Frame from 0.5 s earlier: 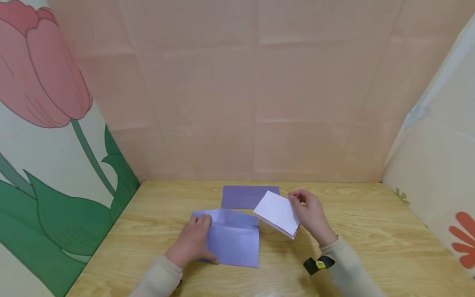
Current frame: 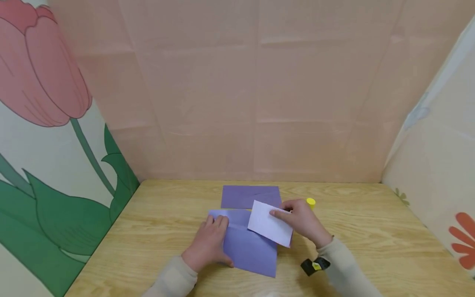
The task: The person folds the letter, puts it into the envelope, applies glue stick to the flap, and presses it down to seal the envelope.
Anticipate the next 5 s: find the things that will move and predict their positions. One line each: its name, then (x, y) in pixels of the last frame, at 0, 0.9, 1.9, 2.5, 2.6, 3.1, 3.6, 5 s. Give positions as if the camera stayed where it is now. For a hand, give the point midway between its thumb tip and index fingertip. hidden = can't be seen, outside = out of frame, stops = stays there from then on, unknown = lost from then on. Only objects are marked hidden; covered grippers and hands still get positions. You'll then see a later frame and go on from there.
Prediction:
purple envelope: (245, 245) (256, 249) (255, 249) (255, 248) (255, 248) (253, 245) (251, 243) (255, 238)
folded white letter: (270, 224) (257, 210) (254, 218) (257, 221) (256, 223) (248, 225) (248, 225) hidden
left hand: (238, 247) (249, 248) stops
right hand: (283, 214) (276, 207) (275, 213) (276, 214) (275, 216) (267, 229) (265, 233) (276, 226)

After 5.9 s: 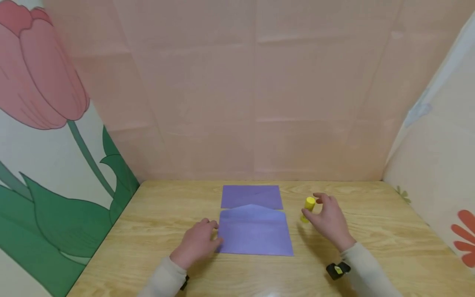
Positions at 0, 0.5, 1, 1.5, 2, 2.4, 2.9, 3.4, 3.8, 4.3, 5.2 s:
yellow glue stick: (307, 211) (307, 211) (307, 211) (307, 212) (305, 213) (298, 213) (281, 219) (258, 226) (250, 230) stops
yellow glue stick cap: (310, 201) (310, 202) (311, 202) (311, 203) (309, 203) (300, 203) (280, 206) (252, 214) (242, 218) (240, 217) (223, 215)
left hand: (230, 236) (224, 233) (217, 232) (212, 229) (214, 229) (218, 225) (230, 220) (253, 218) (254, 219) (251, 217) (234, 216)
right hand: (317, 203) (315, 210) (315, 213) (315, 214) (313, 214) (305, 215) (288, 222) (265, 232) (257, 236) (256, 236) (260, 235)

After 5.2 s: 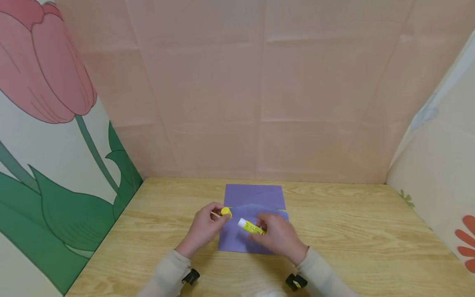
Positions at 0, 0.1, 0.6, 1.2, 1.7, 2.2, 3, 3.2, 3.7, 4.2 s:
yellow glue stick: (252, 229) (253, 227) (257, 223) (251, 214) (234, 212) (225, 213) (234, 217) (234, 218) (239, 218) (253, 216)
yellow glue stick cap: (226, 213) (222, 217) (200, 224) stops
left hand: (237, 215) (232, 219) (208, 228) (240, 247) (252, 262) (253, 263) stops
right hand: (263, 234) (264, 233) (264, 226) (258, 218) (240, 214) (231, 214) (239, 218) (240, 218) (244, 219) (258, 219)

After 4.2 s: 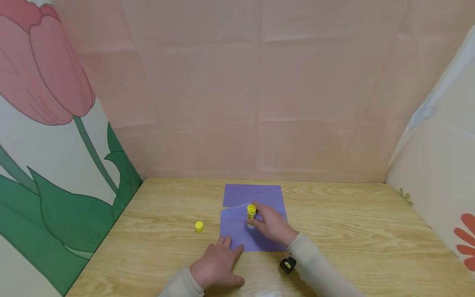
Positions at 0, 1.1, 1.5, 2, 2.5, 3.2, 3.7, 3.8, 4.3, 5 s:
yellow glue stick: (252, 216) (256, 218) (259, 218) (279, 216) (286, 215) (289, 204) (283, 212) (280, 213) (272, 219) (265, 227)
left hand: (253, 265) (252, 265) (252, 264) (253, 265) (253, 265) (248, 249) (222, 226) (215, 223) (204, 224) (209, 226)
right hand: (257, 219) (263, 222) (266, 221) (286, 217) (293, 217) (296, 204) (293, 212) (292, 215) (279, 218) (271, 226)

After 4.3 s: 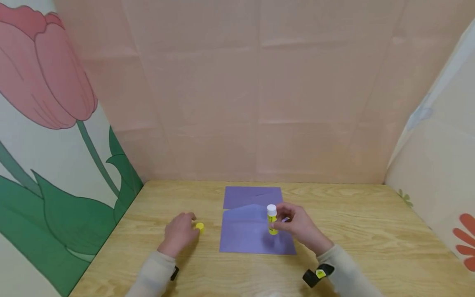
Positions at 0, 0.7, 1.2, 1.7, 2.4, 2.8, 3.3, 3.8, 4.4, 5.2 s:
yellow glue stick: (272, 220) (265, 228) (256, 233) (250, 236) (252, 234) (252, 236) (253, 234) (284, 216) (304, 212) (303, 212)
yellow glue stick cap: (200, 228) (200, 225) (217, 226) (233, 226) (239, 225) (242, 228) (245, 224) (284, 205) (307, 205) (306, 203)
left hand: (205, 226) (210, 228) (225, 227) (241, 226) (247, 225) (250, 228) (251, 227) (241, 226) (242, 228) (241, 238)
right hand: (279, 219) (271, 227) (261, 233) (253, 237) (255, 237) (254, 238) (258, 234) (291, 214) (313, 210) (311, 200)

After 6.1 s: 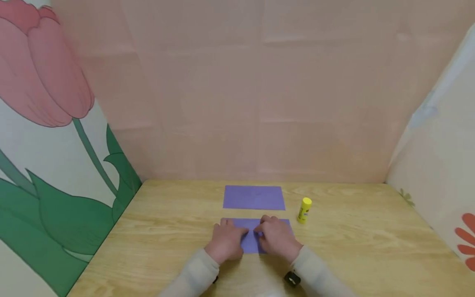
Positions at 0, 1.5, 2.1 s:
right hand: (267, 236) (279, 237) (285, 234)

